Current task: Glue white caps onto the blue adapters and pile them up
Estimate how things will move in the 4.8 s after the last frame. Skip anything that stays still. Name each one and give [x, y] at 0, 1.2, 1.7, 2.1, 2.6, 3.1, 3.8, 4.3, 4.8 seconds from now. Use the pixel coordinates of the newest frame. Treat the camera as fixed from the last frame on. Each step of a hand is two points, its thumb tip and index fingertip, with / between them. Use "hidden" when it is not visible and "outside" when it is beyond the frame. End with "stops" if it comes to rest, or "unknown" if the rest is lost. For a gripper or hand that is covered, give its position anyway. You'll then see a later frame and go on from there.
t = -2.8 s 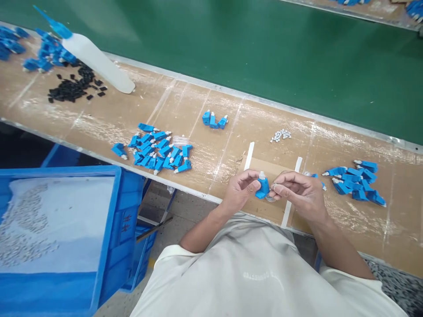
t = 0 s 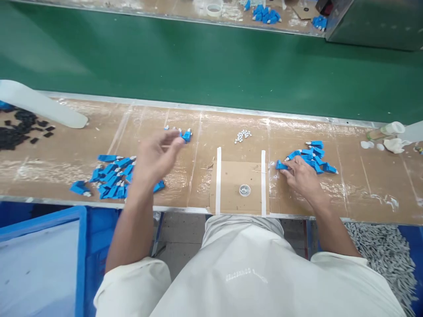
blue adapter: [282, 166] [214, 181] [223, 188] [234, 191] [234, 194] [233, 193] [223, 188] [218, 184] [218, 183]
thin wooden glue stick: hidden [244, 183] [249, 182] [253, 180] [248, 184] [246, 184] [247, 184] hidden hidden
left hand: [184, 136]/[181, 134] [218, 171]/[222, 174] [226, 182]/[230, 181] [236, 184]/[243, 188] [237, 186]/[242, 192] [236, 186]/[241, 191] [225, 181]/[231, 183] [219, 180]/[225, 180] [219, 178]/[226, 179]
right hand: [282, 170]/[279, 166] [241, 185]/[240, 184] [247, 182]/[246, 183] [258, 173]/[256, 174] [253, 183]/[247, 183] [248, 185]/[242, 186] [249, 184]/[244, 184] [247, 145]/[244, 145] [237, 142]/[239, 145]

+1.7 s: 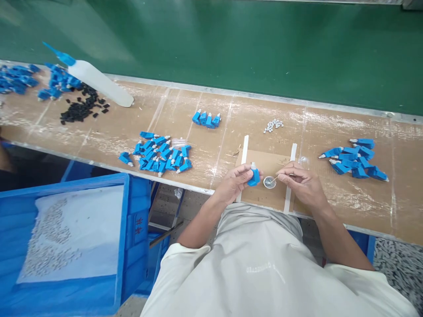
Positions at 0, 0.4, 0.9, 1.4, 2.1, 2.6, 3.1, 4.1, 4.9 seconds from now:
blue adapter: [254, 177] [264, 183] [266, 185] [264, 185] [253, 178] [248, 174] [249, 174] [255, 171] [254, 173]
left hand: [256, 171]/[257, 172] [266, 176]/[270, 181] [268, 177]/[270, 185] [266, 178]/[269, 185] [254, 171]/[258, 174] [247, 169]/[251, 171] [248, 168]/[252, 170] [253, 165]/[259, 165] [255, 166]/[260, 166]
right hand: [277, 176]/[274, 177] [293, 167]/[289, 169] [287, 177]/[281, 176] [281, 178]/[275, 178] [279, 178]/[273, 178] [278, 137]/[274, 138] [267, 133]/[267, 137] [260, 166]/[262, 169] [258, 168]/[263, 169]

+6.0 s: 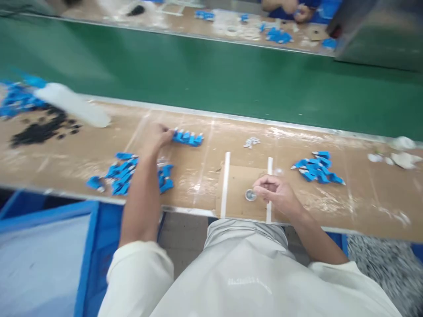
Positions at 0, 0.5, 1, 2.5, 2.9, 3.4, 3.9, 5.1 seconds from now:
blue adapter: [301, 164] [304, 167] [298, 167] [224, 164] [222, 160] [231, 173] [245, 188] [245, 193]
left hand: [180, 124]/[171, 136] [222, 148]/[218, 147] [262, 181]/[263, 178] [224, 158]/[225, 152] [221, 156]/[224, 152] [231, 169]/[234, 162] [245, 183]/[246, 183] [246, 188]/[250, 190]
right hand: [255, 188]/[257, 190] [304, 168]/[298, 162] [298, 166]/[289, 162] [253, 188]/[253, 182] [251, 187]/[248, 187] [252, 187]/[251, 190] [265, 177]/[265, 180] [259, 184]/[254, 185]

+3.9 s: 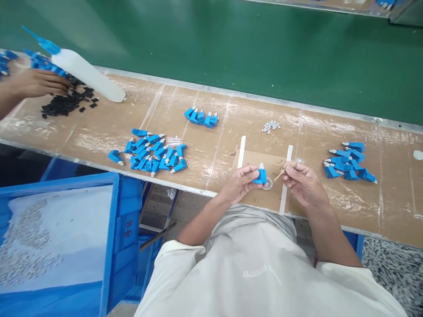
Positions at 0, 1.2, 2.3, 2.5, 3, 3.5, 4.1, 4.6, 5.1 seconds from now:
blue adapter: [260, 177] [258, 181] [246, 176] [241, 173] [236, 170] [232, 173] [237, 175] [247, 180] [243, 177]
thin wooden glue stick: [280, 174] [274, 173] [272, 178] hidden hidden hidden hidden hidden hidden
small white cap: hidden hidden hidden hidden hidden [268, 132] [263, 161] [261, 172] [256, 171]
left hand: [262, 171]/[261, 172] [262, 178]/[265, 180] [250, 172]/[255, 173] [244, 169]/[246, 171] [240, 166]/[240, 164] [236, 168]/[238, 166] [240, 169]/[246, 166] [251, 174]/[255, 169] [250, 174]/[255, 168]
right hand: [285, 167]/[283, 170] [279, 174]/[273, 175] [274, 178]/[269, 178] [277, 171]/[273, 165] [269, 133]/[268, 136] [269, 133]/[270, 138] [261, 159]/[264, 161] [261, 171]/[263, 174] [255, 171]/[259, 175]

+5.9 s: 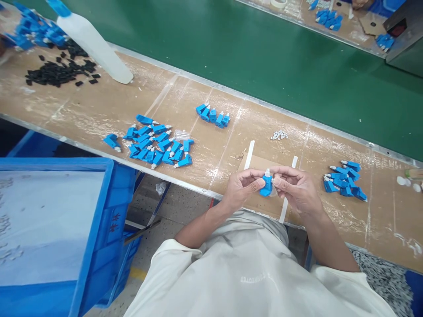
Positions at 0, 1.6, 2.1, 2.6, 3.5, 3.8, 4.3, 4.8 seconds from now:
blue adapter: [266, 186] [196, 108] stops
blue adapter: [354, 166] [354, 166] [334, 171] [298, 183] [259, 173] [265, 179] [275, 190] [275, 192]
thin wooden glue stick: hidden hidden hidden hidden [277, 188] [280, 186] [294, 188] [292, 186]
right hand: [272, 180]/[269, 173] [357, 182]/[353, 180] unknown

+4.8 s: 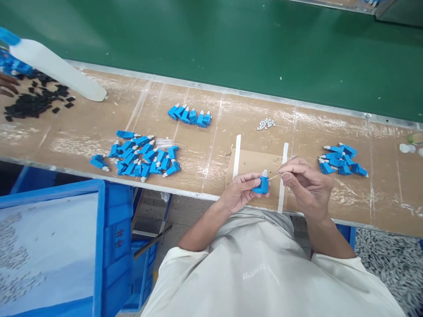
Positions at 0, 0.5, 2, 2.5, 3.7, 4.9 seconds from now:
blue adapter: [262, 185] [260, 185] [254, 184] [254, 184] [248, 183] [230, 165]
thin wooden glue stick: [276, 176] [273, 176] [267, 179] [264, 185] [269, 179] hidden
left hand: [263, 180]/[265, 180] [261, 180]/[264, 179] [255, 181]/[259, 180] [254, 180]/[257, 177] [248, 179]/[255, 175] [231, 163]/[230, 160]
right hand: [282, 174]/[278, 175] [275, 174]/[271, 177] [269, 179]/[264, 179] [266, 190]/[254, 193] [271, 179]/[264, 177] [266, 128]/[266, 134]

